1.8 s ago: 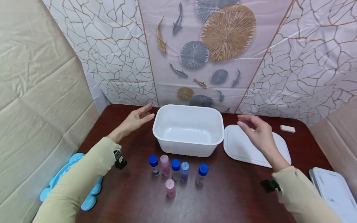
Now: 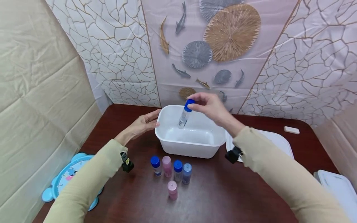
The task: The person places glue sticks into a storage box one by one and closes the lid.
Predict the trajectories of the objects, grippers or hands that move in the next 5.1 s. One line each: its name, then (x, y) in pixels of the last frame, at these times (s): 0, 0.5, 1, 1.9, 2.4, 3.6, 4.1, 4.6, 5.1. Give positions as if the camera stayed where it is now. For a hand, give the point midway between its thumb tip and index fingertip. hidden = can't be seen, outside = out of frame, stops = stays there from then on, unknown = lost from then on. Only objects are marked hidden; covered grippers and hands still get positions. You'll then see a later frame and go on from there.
clear glue stick with blue cap: (186, 114) (175, 122) (172, 123) stops
translucent light blue glue stick: (187, 173) (187, 173) (187, 173) (187, 173) (187, 173) (191, 171) (198, 128) (181, 125) (172, 131)
right hand: (192, 104) (178, 113) (174, 114) (183, 112) (193, 155) (197, 161) (208, 118) (187, 113) (175, 125)

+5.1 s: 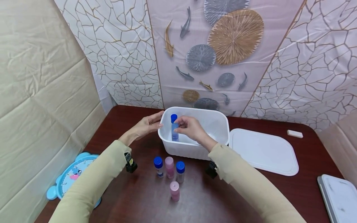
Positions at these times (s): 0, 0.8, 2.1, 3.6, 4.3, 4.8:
translucent pink glue stick: (175, 191) (175, 191) (175, 191) (183, 184) (194, 121) (189, 125)
right hand: (178, 127) (176, 130) (180, 181) (189, 169) (202, 110) (193, 115)

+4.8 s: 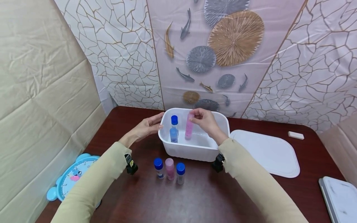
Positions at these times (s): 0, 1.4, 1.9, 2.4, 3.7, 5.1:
clear glue stick with blue cap: (181, 173) (181, 173) (181, 173) (181, 174) (191, 158) (187, 136)
right hand: (193, 116) (192, 125) (186, 159) (183, 165) (196, 144) (189, 131)

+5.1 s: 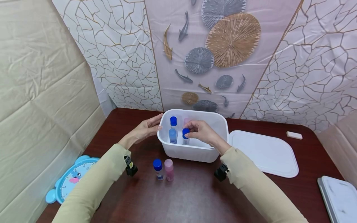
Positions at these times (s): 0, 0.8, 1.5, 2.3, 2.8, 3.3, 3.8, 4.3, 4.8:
translucent pink glue stick: (169, 170) (169, 170) (169, 170) (169, 170) (173, 172) (188, 152) (203, 123) (202, 129) (202, 131)
right hand: (188, 132) (190, 129) (177, 154) (170, 163) (174, 163) (194, 140) (211, 113) (206, 119) (205, 123)

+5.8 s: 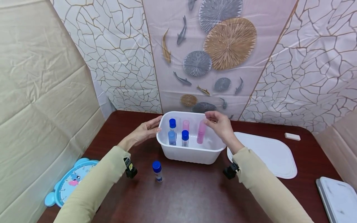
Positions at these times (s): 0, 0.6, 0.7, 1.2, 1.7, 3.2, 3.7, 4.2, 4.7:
clear glue stick with blue cap: (158, 171) (158, 171) (158, 171) (158, 171) (158, 172) (202, 128) (199, 136) (199, 139) (200, 139)
right hand: (208, 118) (174, 147) (168, 153) (159, 163) (159, 164) (209, 118) (203, 129) (203, 134) (204, 135)

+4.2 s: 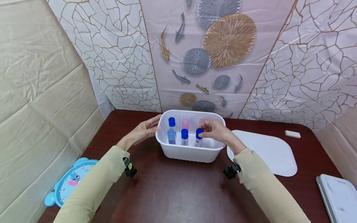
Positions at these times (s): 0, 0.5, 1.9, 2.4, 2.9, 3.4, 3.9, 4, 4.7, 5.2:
white plastic box lid: (262, 153) (262, 153) (262, 153) (262, 153) (262, 153) (262, 152) (265, 153) (266, 151) (271, 125) (254, 127)
left hand: (165, 122) (165, 122) (165, 122) (165, 122) (165, 121) (166, 122) (164, 121) (163, 120) (196, 115) (216, 125)
right hand: (202, 133) (203, 133) (284, 132) (295, 145) (295, 149) (297, 152) (300, 150) (302, 149) (308, 121) (292, 114)

